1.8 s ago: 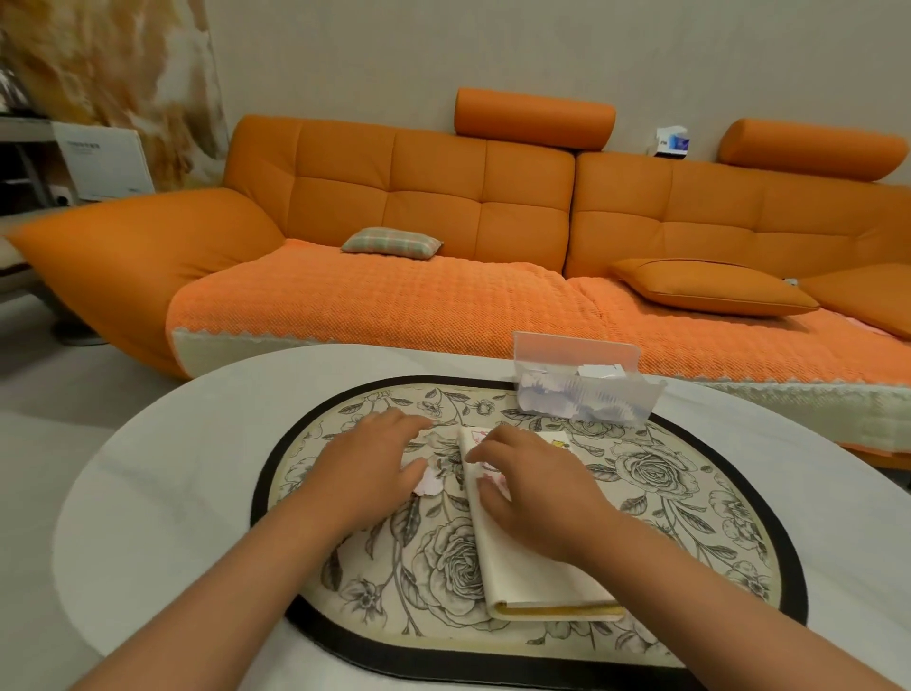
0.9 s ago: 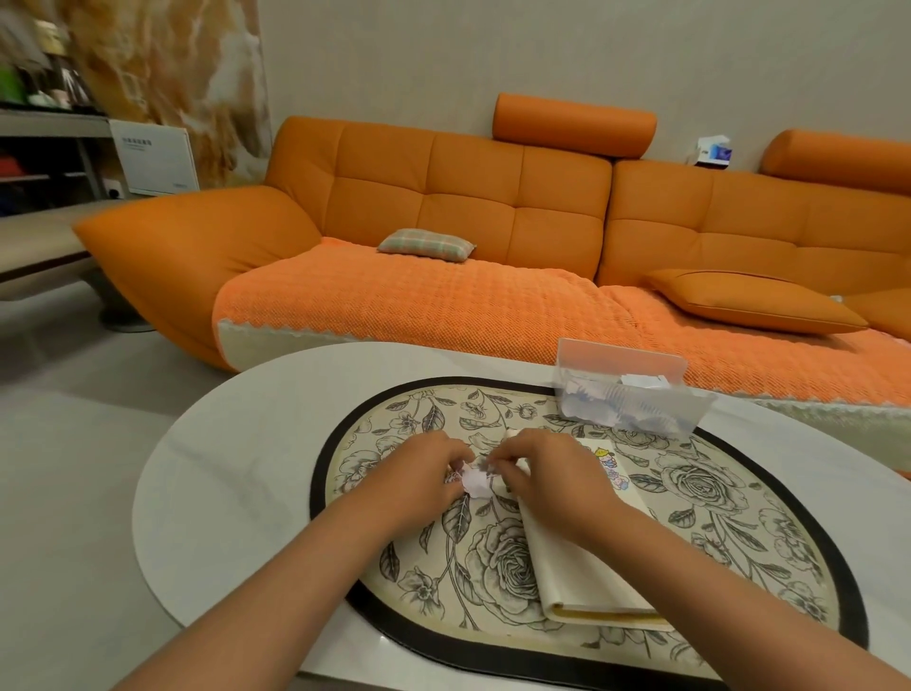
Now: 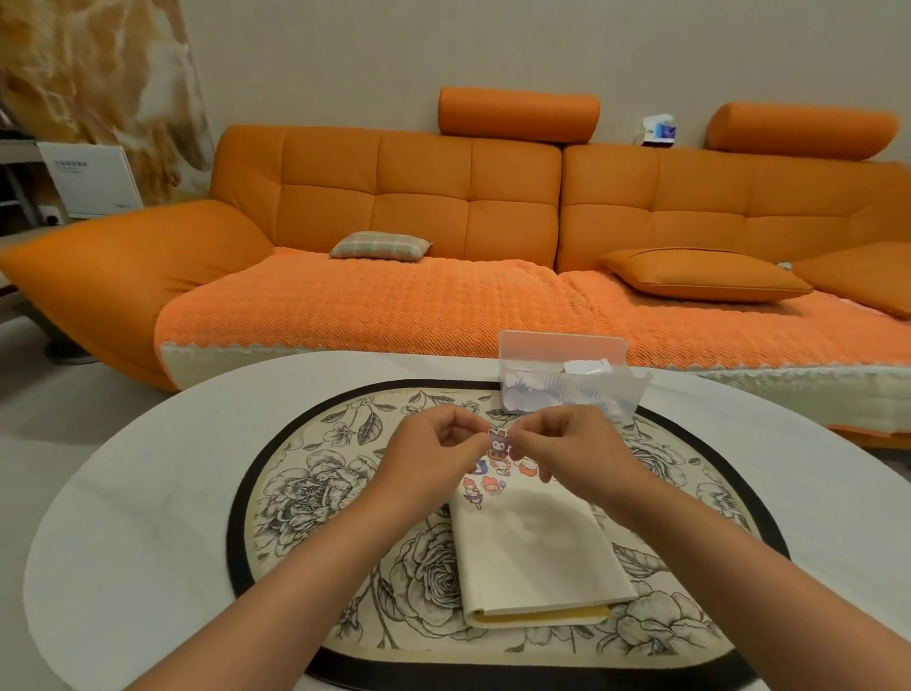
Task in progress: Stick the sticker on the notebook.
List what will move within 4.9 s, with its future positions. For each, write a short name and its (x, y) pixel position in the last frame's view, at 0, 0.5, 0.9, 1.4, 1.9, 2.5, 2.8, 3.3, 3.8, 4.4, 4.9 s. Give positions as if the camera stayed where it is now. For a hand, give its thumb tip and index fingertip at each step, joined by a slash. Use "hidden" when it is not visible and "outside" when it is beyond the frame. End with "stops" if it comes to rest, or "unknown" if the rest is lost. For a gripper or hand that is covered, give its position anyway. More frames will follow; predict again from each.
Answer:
small purple cartoon sticker: (498, 443) (517, 442) (511, 433) (513, 433) stops
left hand: (487, 437)/(490, 433) (513, 440)/(512, 448) (503, 431)/(508, 436) (507, 437)/(510, 444) (508, 437)/(509, 448) (511, 437)/(512, 448) (513, 437)/(513, 448) (513, 434)/(512, 443) (516, 432)/(516, 438) (516, 436)/(519, 448) (507, 436)/(513, 443)
right hand: (510, 436)/(507, 447) (521, 437)/(522, 449) (518, 429)/(514, 440) (520, 432)/(517, 449) (522, 430)/(520, 451) (524, 433)/(517, 457) (523, 434)/(521, 459) (524, 426)/(518, 449) (527, 424)/(521, 441) (527, 429)/(522, 443) (523, 421)/(519, 438)

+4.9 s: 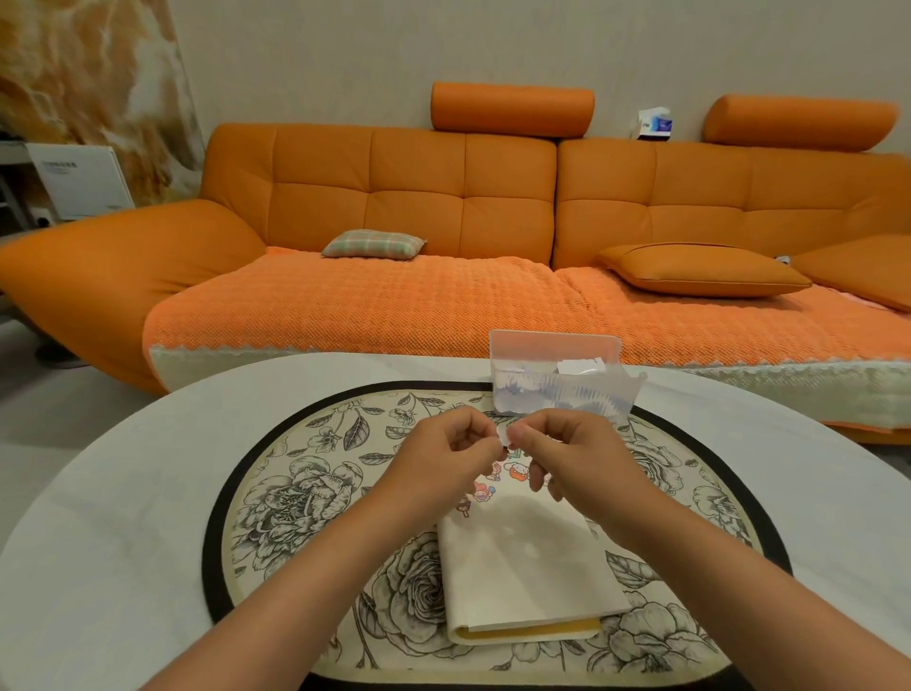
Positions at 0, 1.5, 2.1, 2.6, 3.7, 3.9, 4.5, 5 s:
small purple cartoon sticker: (504, 436) (462, 415) (484, 437) (506, 419) (518, 469) (514, 486) (510, 491) (509, 494)
left hand: (494, 441)/(499, 449) (455, 415)/(450, 431) (482, 433)/(477, 451) (490, 421)/(491, 436) (478, 461)/(488, 434) (479, 470)/(492, 442) stops
right hand: (509, 425)/(505, 443) (510, 379)/(504, 369) (491, 440)/(495, 441) (512, 424)/(509, 435) (520, 461)/(527, 482) (510, 477)/(526, 498) (504, 479)/(532, 505) (502, 483)/(526, 504)

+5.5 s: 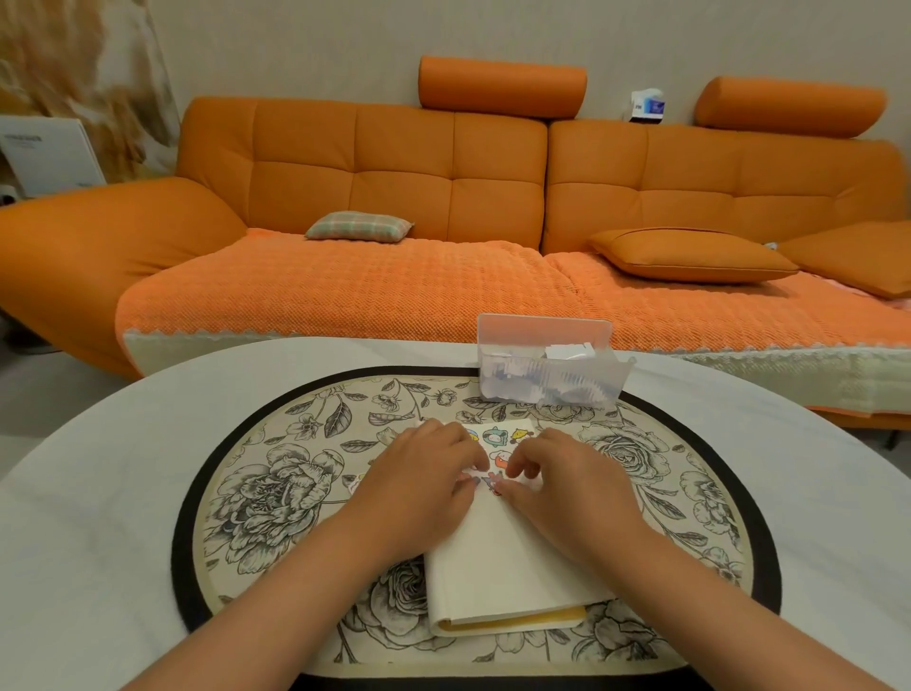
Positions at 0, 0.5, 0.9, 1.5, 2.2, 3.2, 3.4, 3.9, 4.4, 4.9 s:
yellow and blue cartoon sticker: hidden hidden hidden hidden hidden (389, 465) (401, 456) (462, 441) (492, 431) (497, 437)
left hand: (474, 472)/(489, 463) (489, 491)/(502, 457) (497, 513)/(506, 491) (496, 521)/(498, 458) (403, 454)/(417, 417) (353, 467)/(368, 445) (379, 447)/(395, 445) (462, 442)/(460, 444) (484, 434)/(481, 433) (496, 432)/(494, 437)
right hand: (489, 474)/(505, 464) (507, 506)/(499, 492) (510, 503)/(496, 476) (520, 521)/(519, 519) (450, 461)/(435, 427) (398, 446)/(394, 456) (414, 446)/(415, 461) (470, 431)/(469, 443) (508, 424)/(501, 442) (517, 429)/(511, 448)

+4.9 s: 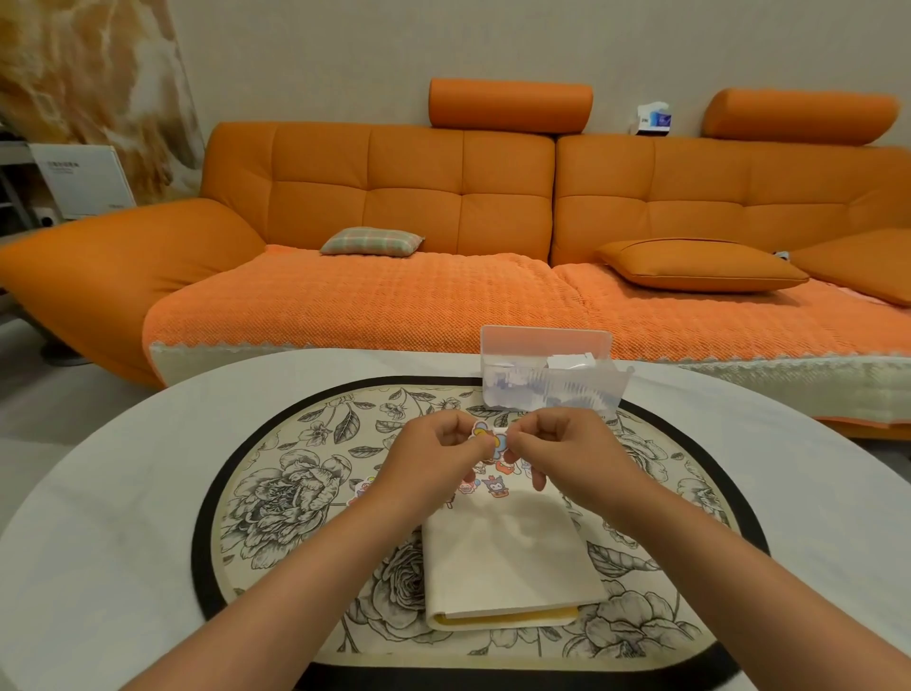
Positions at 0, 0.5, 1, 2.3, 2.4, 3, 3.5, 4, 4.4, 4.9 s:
left hand: (493, 438)/(490, 443) (496, 446)/(496, 456) (487, 441)/(488, 451) (496, 443)/(487, 456) (497, 444)/(488, 457) (489, 438)/(483, 451) (491, 444)/(487, 457) (499, 437)/(488, 454) (496, 435)/(484, 454) (499, 428)/(484, 424)

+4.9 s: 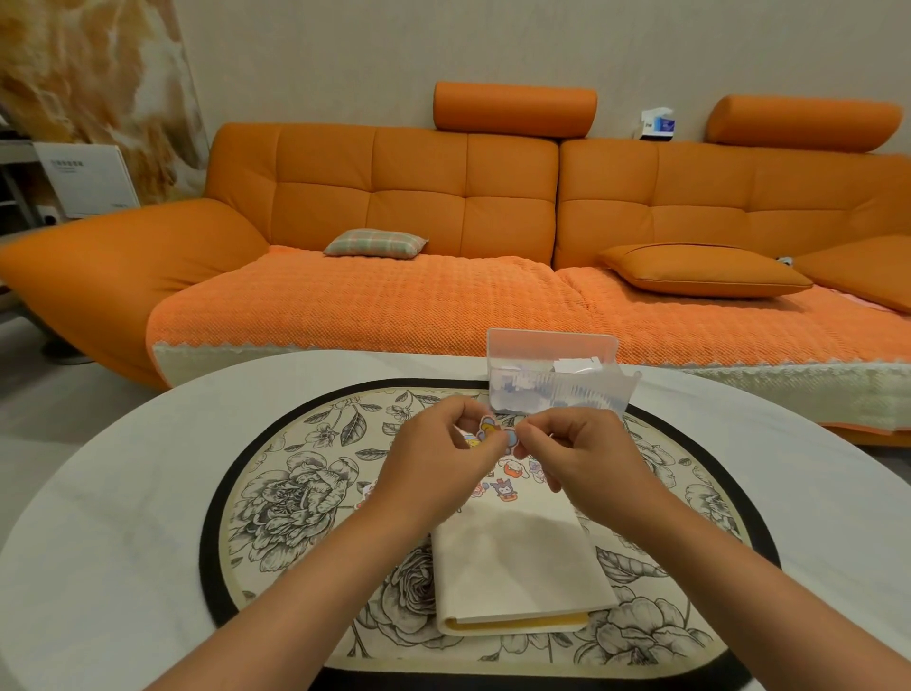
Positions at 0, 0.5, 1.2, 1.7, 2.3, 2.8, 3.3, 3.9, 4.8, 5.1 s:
yellow and blue cartoon sticker: (500, 432) (509, 430) (507, 435) (505, 422) (457, 409) (441, 398) (469, 412) (500, 401) (511, 439) (517, 454)
white sticker backing paper: hidden hidden hidden (511, 420) (524, 397) (526, 357) hidden hidden hidden hidden
left hand: (510, 431)/(495, 427) (510, 426)/(508, 429) (503, 428)/(507, 446) (494, 420)/(511, 430) (449, 413)/(455, 430) (432, 409)/(439, 427) (459, 428)/(464, 449) (487, 389)/(516, 441) (492, 440)/(492, 454) (504, 448)/(501, 461)
right hand: (520, 426)/(515, 455) (520, 427)/(511, 434) (514, 426)/(505, 447) (518, 416)/(514, 429) (530, 385)/(525, 396) (519, 352)/(528, 337) (480, 455)/(485, 431) (508, 402)/(514, 409) (530, 410)/(531, 428) (520, 441)/(533, 457)

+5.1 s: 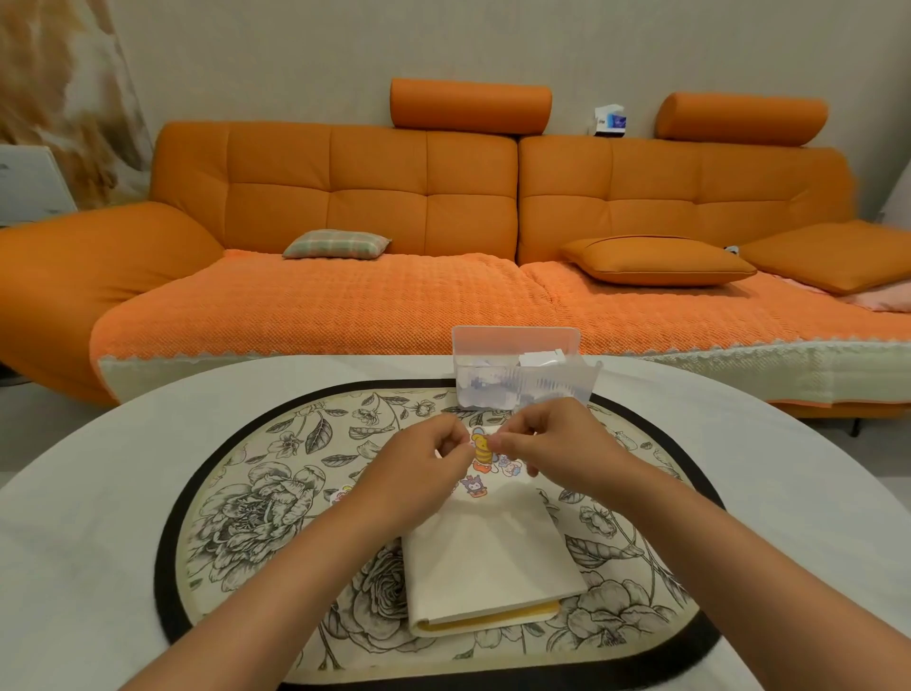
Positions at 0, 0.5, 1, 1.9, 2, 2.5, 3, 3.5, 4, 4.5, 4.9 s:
yellow and blue cartoon sticker: (483, 450) (510, 483) (506, 488) (507, 492) (506, 493) (506, 495) (512, 496) (512, 496) hidden hidden hidden
round pink and purple sticker: (337, 497) (337, 497) (337, 497) (337, 497) (337, 497) (337, 497) (337, 497) (337, 497) (347, 501) (357, 505) (359, 492)
left hand: (470, 445)/(467, 458) (470, 468)/(478, 453) (472, 475)/(482, 455) (493, 496)/(510, 470) (497, 501)/(511, 466) (511, 530)/(527, 499) (514, 507)/(506, 485) (518, 521)/(499, 469) (411, 461)/(422, 427) (357, 505)/(355, 480) (362, 488)/(346, 483)
right hand: (485, 437)/(499, 453) (510, 473)/(533, 499) (511, 481)/(522, 502) (511, 493)/(505, 481) (514, 498)/(507, 491) (523, 505)/(506, 481) (532, 513)/(518, 499) (530, 514)/(523, 499) (433, 474)/(420, 454) (355, 495)/(351, 481) (348, 487)/(361, 486)

